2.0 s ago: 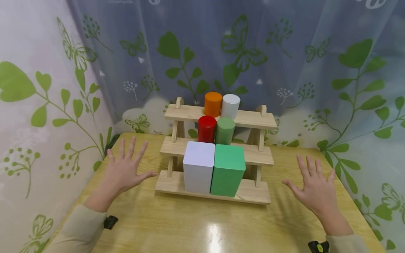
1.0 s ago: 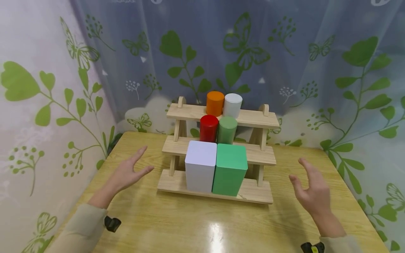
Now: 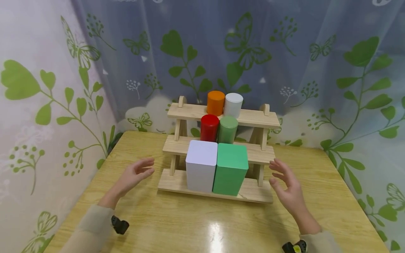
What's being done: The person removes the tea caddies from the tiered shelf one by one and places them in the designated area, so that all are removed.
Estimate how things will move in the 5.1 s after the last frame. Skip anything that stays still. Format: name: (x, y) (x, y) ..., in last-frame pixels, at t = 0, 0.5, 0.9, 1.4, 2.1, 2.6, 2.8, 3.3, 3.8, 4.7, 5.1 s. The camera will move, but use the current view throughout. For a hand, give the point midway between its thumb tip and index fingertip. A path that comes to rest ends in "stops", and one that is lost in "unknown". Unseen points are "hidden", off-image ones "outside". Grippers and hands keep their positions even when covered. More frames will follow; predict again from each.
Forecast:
green rectangular tea caddy: (230, 169) (230, 169) (230, 169) (230, 169) (231, 169) (231, 171) (231, 173) (230, 175) (232, 178) (232, 185) (231, 192)
left hand: (156, 163) (162, 168) (165, 172) stops
right hand: (268, 167) (257, 169) (251, 169) (244, 167) (237, 163) (237, 165) (237, 166) (237, 168) (240, 171) (240, 177) (240, 185)

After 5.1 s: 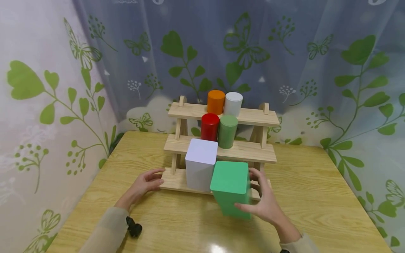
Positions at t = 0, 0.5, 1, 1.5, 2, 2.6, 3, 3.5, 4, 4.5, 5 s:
green rectangular tea caddy: (231, 190) (224, 194) (208, 199) (195, 204) (178, 207) (166, 206) (162, 210) (157, 208) stops
right hand: (240, 182) (233, 187) (218, 191) (205, 195) (188, 198) (177, 198) (175, 202) (171, 203) (174, 198) (188, 192) (203, 184)

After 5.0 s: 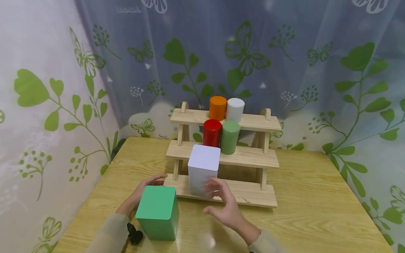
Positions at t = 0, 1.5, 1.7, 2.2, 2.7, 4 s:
white rectangular tea caddy: (204, 171) (204, 171) (204, 171) (204, 171) (204, 171) (208, 187)
right hand: (206, 189) (221, 167) (219, 165) (214, 163) (213, 162) (219, 174)

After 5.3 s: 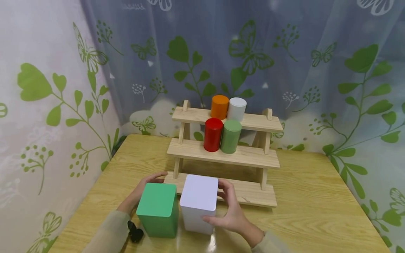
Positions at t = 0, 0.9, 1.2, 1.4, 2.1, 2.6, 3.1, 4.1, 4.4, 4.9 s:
white rectangular tea caddy: (199, 204) (193, 210) (192, 211) stops
right hand: (210, 193) (204, 199) (204, 200) (203, 201) (206, 201) (213, 199) (220, 190) (234, 168) (236, 160) (238, 147)

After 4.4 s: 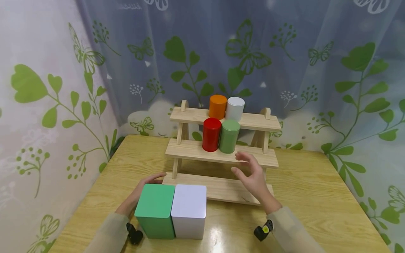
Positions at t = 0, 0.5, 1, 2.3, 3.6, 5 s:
pale green cylindrical tea caddy: (229, 136) (229, 136) (229, 136) (229, 137) (232, 143) (235, 158)
right hand: (234, 160) (236, 147) (235, 139) (231, 133) (234, 140) (237, 155)

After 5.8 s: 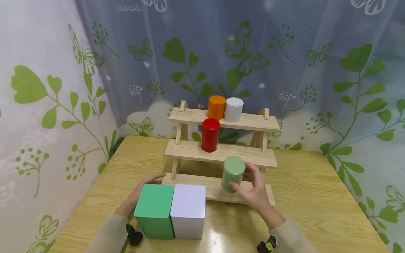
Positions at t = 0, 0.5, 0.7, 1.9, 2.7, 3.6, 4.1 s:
pale green cylindrical tea caddy: (233, 174) (232, 187) (231, 190) (221, 210) (218, 215) stops
right hand: (236, 171) (236, 183) (235, 186) (225, 205) (222, 209) (227, 205) (234, 195)

